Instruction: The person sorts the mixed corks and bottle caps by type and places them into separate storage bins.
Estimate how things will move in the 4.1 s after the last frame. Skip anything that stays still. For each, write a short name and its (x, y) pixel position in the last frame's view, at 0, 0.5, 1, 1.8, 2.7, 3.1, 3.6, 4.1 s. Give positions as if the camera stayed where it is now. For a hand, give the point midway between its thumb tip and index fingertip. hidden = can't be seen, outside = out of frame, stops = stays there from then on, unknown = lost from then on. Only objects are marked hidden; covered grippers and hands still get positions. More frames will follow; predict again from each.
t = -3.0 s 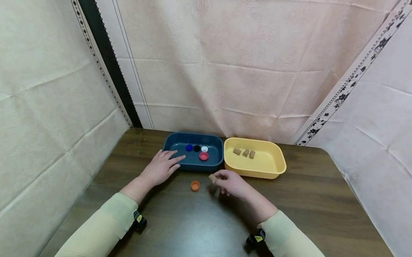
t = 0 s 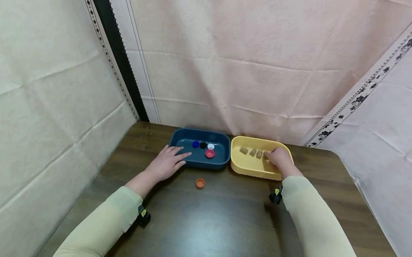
right hand: (266, 157) (266, 151) (261, 148) (241, 165) (207, 182) (200, 181) (196, 181) (195, 183)

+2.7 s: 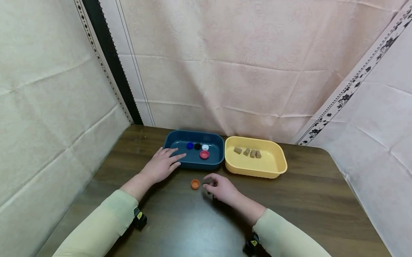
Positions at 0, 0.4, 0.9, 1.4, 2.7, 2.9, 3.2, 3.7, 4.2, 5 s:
orange bottle cap: (195, 184) (195, 184) (195, 183) (195, 184) (197, 164) (196, 158) (195, 148) (189, 145) (191, 149) (193, 151)
right hand: (202, 182) (195, 182) (191, 182) (190, 184) (192, 165) (192, 159) (191, 150) (187, 145) (188, 147) (191, 154)

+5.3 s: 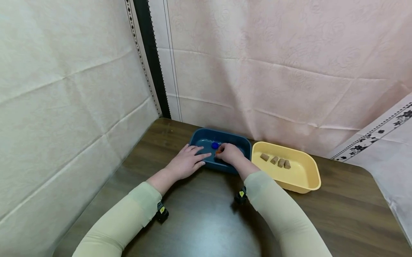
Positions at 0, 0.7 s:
right hand: (215, 154) (224, 145)

